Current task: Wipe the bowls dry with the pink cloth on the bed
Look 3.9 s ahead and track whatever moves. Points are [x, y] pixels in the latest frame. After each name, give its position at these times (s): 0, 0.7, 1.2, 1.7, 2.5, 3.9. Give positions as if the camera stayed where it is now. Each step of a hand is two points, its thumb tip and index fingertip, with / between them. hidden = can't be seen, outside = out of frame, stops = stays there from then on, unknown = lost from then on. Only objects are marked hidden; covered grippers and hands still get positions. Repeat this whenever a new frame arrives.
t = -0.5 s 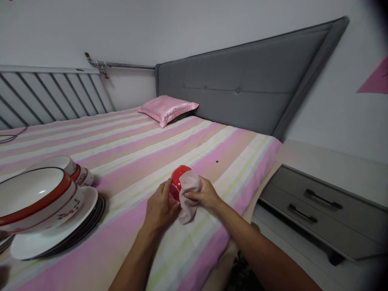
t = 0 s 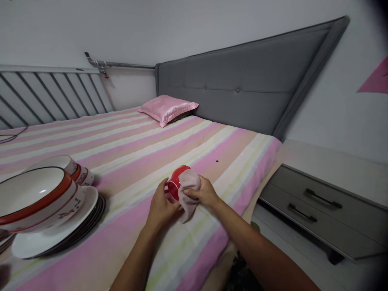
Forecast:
small red bowl with white inside: [178, 182] [178, 181] [179, 180] [171, 183] [162, 193] hidden
pink cloth: [189, 192] [189, 192] [188, 192] [184, 194] [178, 193] [179, 198]
right hand: [184, 192]/[186, 179] [183, 195]/[186, 180] [184, 188]/[187, 179] [182, 187]/[180, 188] [187, 180]/[179, 182] [189, 193]/[171, 188]

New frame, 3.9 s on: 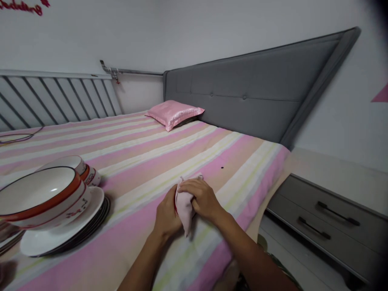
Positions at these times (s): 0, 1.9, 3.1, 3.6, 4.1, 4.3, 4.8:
small red bowl with white inside: hidden [183, 190] [177, 200] [177, 199] [177, 196] [179, 197] [172, 200]
pink cloth: [185, 204] hidden [187, 201] [192, 197] [190, 202] [193, 201] [184, 203]
left hand: [189, 208]/[183, 183] [183, 198]/[173, 188] [179, 206]/[179, 190] [174, 202]/[172, 185] unknown

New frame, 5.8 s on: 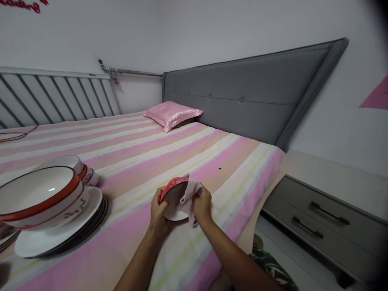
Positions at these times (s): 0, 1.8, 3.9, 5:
small red bowl with white inside: [176, 199] [156, 190] [194, 197] [167, 186]
pink cloth: [190, 197] [177, 202] [203, 199] [217, 196]
left hand: [172, 201]/[171, 188] [150, 195]/[152, 191] [189, 202]/[182, 195] [157, 187]/[158, 184]
right hand: [193, 193]/[188, 185] [185, 191]/[186, 190] [183, 198]/[182, 192] [226, 180]/[222, 179]

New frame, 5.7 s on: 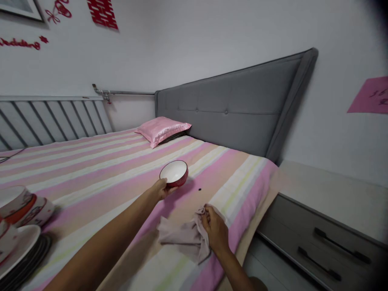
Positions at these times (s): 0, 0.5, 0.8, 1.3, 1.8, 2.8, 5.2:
small red bowl with white inside: [174, 174] [185, 161] [187, 161] [187, 165] stops
pink cloth: [187, 232] [186, 235] [191, 234] [188, 232] [193, 240] [191, 238] [104, 260]
orange bowl with white inside: [2, 228] [2, 228] [2, 228] [2, 228] [2, 228] outside hidden
left hand: [169, 172]/[170, 174] [183, 158]/[184, 161] [184, 160]/[184, 163] [169, 171]/[172, 176] [76, 223]/[68, 213] outside [118, 237]/[128, 232]
right hand: [206, 215]/[202, 209] [207, 213]/[203, 209] [208, 213]/[203, 210] [207, 213]/[204, 211] [206, 220]/[205, 215] [205, 221]/[204, 217] [118, 232]/[121, 216]

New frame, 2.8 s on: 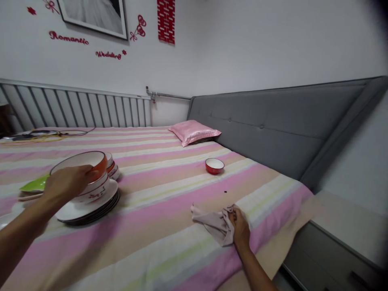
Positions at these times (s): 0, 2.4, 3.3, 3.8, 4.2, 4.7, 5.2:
pink cloth: [215, 223] [164, 209] [167, 203] [178, 201] [191, 204] [171, 203] [168, 206]
left hand: [99, 171]/[93, 176] [173, 199]/[176, 198] [170, 195]/[175, 191] [178, 203]/[182, 204] [184, 210]/[190, 208] [174, 199]/[177, 191] [171, 199]/[174, 192]
right hand: [231, 213]/[229, 211] [174, 195]/[174, 186] [165, 206]/[168, 190] [184, 193]/[186, 182] [200, 185]/[198, 180] [176, 197]/[178, 185] [174, 196]/[173, 186]

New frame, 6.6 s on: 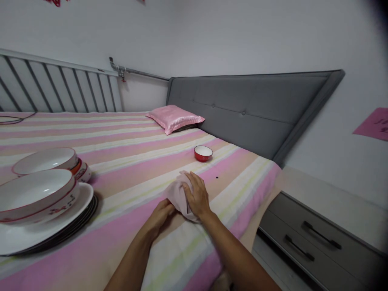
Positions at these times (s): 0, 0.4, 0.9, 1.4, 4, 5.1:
pink cloth: [180, 195] [188, 195] [167, 202] [190, 200] [180, 202] [195, 199]
left hand: [181, 203]/[184, 196] [182, 201]/[187, 197] [164, 195]/[166, 187] [171, 193]/[175, 190] [168, 194]/[171, 191] [173, 194]/[178, 191]
right hand: [186, 184]/[185, 173] [196, 178]/[191, 171] [162, 207]/[159, 189] [193, 180]/[184, 187] [222, 172]/[214, 153] [194, 180]/[184, 179]

